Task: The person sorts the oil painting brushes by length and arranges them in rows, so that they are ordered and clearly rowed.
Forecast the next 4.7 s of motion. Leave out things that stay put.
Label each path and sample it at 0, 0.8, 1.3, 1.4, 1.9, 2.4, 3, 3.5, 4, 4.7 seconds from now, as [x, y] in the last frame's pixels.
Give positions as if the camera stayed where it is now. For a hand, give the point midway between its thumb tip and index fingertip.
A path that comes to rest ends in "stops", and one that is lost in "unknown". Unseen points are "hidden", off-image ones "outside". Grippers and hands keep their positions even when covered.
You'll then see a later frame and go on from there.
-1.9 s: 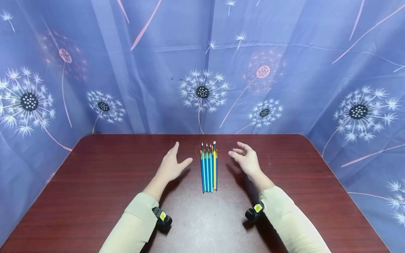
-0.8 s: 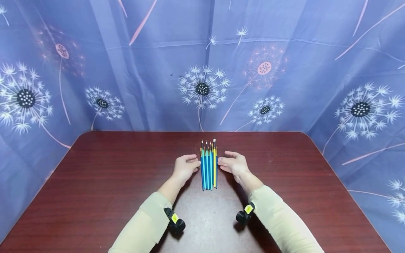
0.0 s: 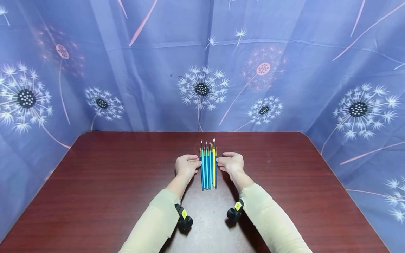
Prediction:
thin dark blue paintbrush: [216, 167] [217, 167] [218, 168] [218, 168] [219, 167] [220, 167] [220, 166] [221, 166] [222, 165] [224, 160]
right hand: [221, 156] [220, 157] [220, 157] [220, 157] [221, 156] [222, 156] [223, 156] [223, 155] [225, 154] [227, 150]

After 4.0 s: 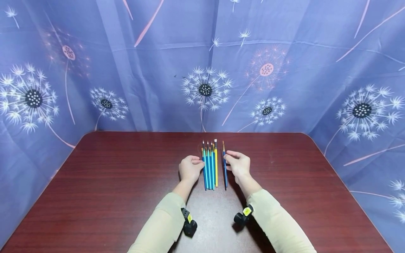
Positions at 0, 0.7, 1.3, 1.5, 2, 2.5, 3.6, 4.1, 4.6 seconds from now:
thin dark blue paintbrush: [225, 165] [227, 161] [232, 158] [232, 158] [235, 157] [238, 155] [244, 152] [247, 148] [249, 147]
right hand: [228, 154] [230, 151] [235, 149] [236, 148] [238, 147] [241, 145] [247, 143] [250, 139] [252, 137]

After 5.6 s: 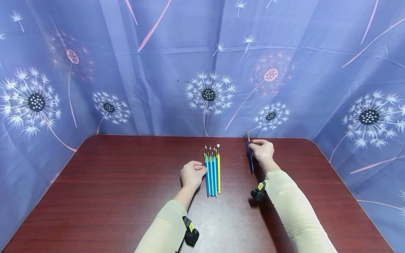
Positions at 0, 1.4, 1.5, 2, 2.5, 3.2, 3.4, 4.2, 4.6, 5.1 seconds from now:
right hand: [253, 143] [253, 145] [253, 145] [254, 146] [253, 145] [254, 144] [253, 143] [240, 146] [237, 148] [230, 150]

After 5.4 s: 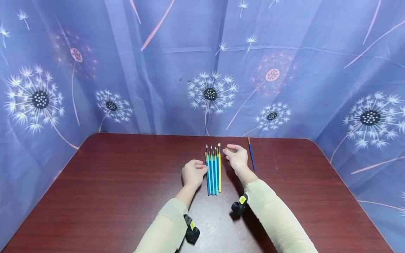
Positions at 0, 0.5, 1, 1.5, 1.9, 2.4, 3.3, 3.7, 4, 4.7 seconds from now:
yellow paintbrush: [220, 168] [220, 168] [220, 168] [220, 168] [219, 169] [219, 169] [230, 166] [233, 169] [234, 171] [241, 171]
right hand: [227, 148] [227, 144] [227, 142] [225, 140] [224, 141] [221, 142] [229, 140] [233, 140] [236, 141] [244, 140]

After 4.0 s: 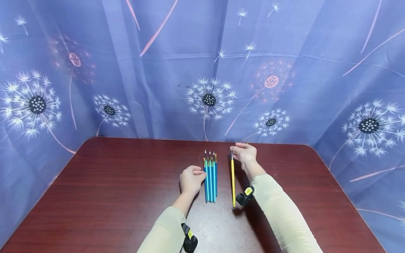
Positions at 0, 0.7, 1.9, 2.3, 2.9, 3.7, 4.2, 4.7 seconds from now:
yellow paintbrush: [233, 177] [239, 177] [258, 193] [261, 197] [262, 201] [262, 208] stops
right hand: [235, 146] [243, 146] [259, 157] [260, 160] [259, 165] [259, 171] stops

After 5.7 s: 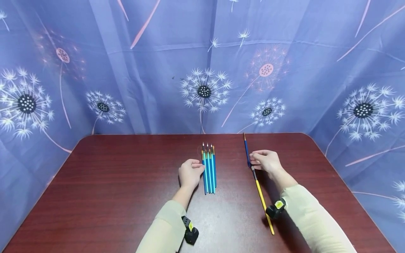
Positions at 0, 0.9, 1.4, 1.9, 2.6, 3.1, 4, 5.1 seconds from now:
right hand: [254, 154] [243, 149] [236, 147] [229, 146] [223, 144] [218, 145] [214, 145] [214, 147]

